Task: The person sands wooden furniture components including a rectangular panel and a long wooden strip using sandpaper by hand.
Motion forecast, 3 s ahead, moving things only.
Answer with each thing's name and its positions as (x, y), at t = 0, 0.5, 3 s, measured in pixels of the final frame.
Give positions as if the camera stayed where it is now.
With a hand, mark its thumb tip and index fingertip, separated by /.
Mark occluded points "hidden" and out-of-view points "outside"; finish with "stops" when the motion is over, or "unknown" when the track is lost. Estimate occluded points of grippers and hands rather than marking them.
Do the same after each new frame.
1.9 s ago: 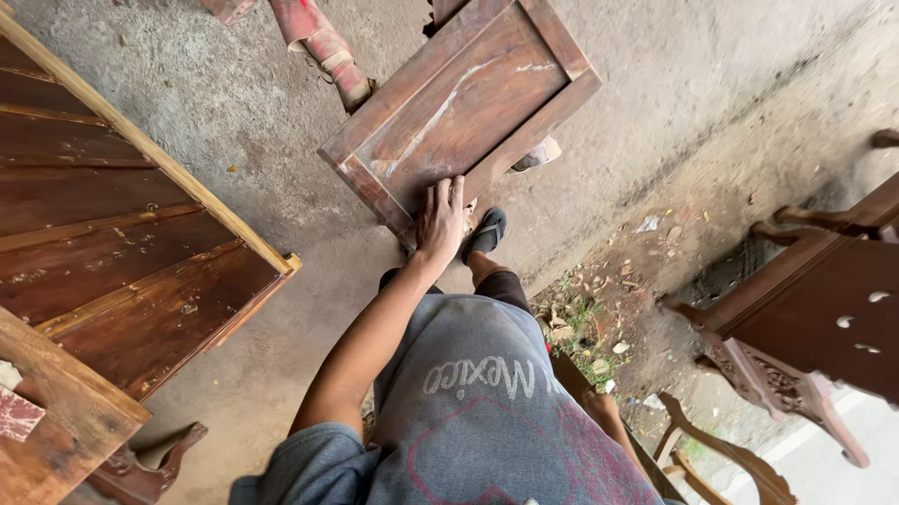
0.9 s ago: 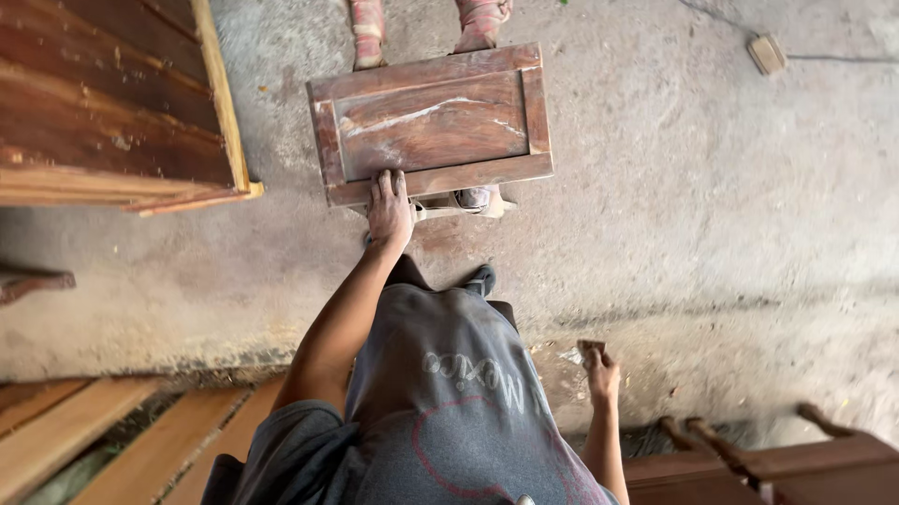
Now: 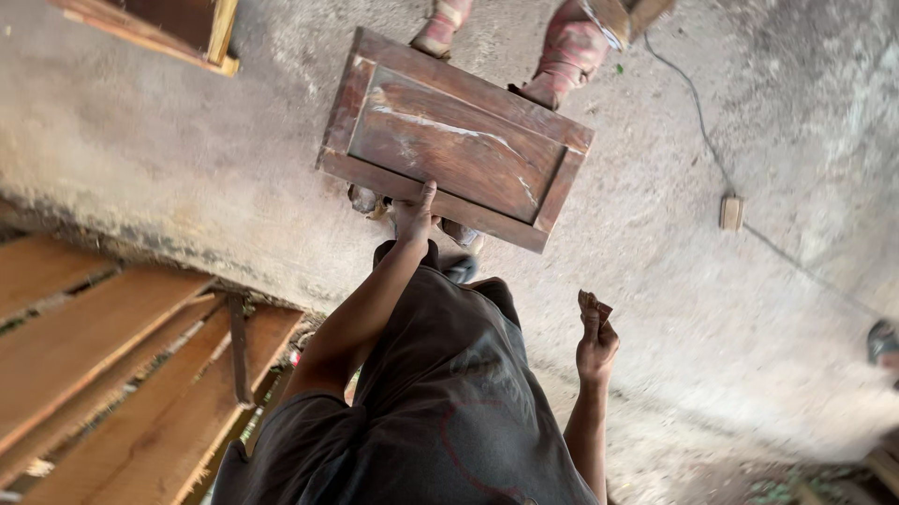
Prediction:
folded piece of sandpaper: (594, 304) (616, 171) (415, 183)
right hand: (593, 309)/(588, 295) (634, 180)/(617, 165) (428, 188)/(406, 181)

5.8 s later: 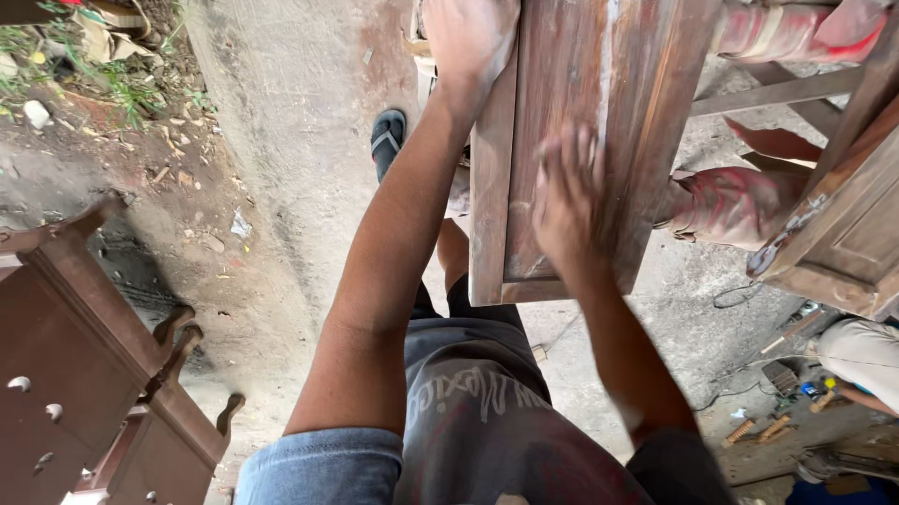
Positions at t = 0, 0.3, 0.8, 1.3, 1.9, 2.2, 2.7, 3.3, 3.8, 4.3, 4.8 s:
folded piece of sandpaper: (565, 140) (575, 131) (573, 154) (591, 97) (630, 82) (613, 28) (525, 118) (542, 118) (625, 104) (625, 119) (617, 109)
right hand: (543, 159)/(551, 124) (546, 168)/(561, 131) (551, 174)/(564, 137) (571, 118)/(586, 80) (596, 137)/(616, 95) (585, 54)/(600, 10) (517, 141)/(517, 107) (514, 149)/(525, 98) (618, 110)/(621, 72) (615, 129)/(617, 96) (602, 121)/(600, 93)

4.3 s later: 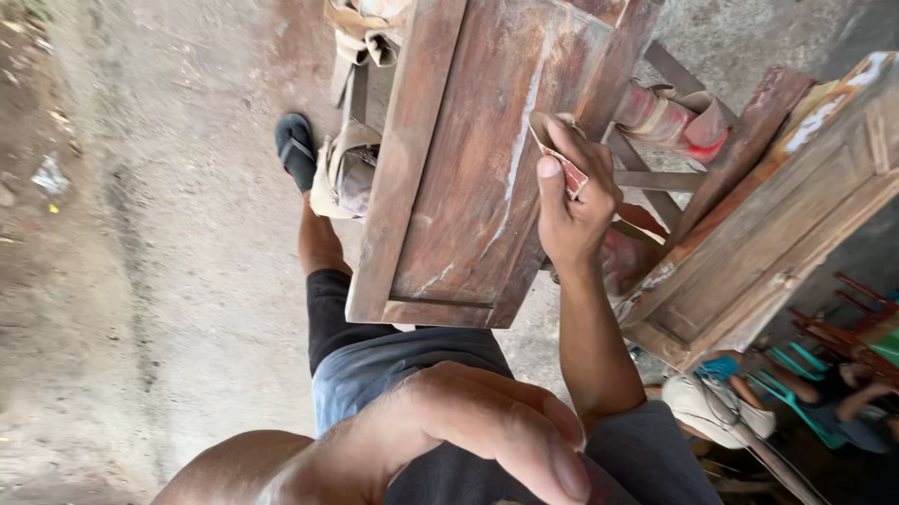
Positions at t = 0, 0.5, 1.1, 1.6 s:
folded piece of sandpaper: (558, 150) (552, 138) (567, 106) (521, 16)
left hand: (516, 386)/(533, 374) (558, 416)/(571, 392) (551, 332)/(552, 290) outside
right hand: (547, 157)/(555, 126) (536, 145)/(540, 117) (557, 119)/(563, 82) (541, 52)/(535, 35)

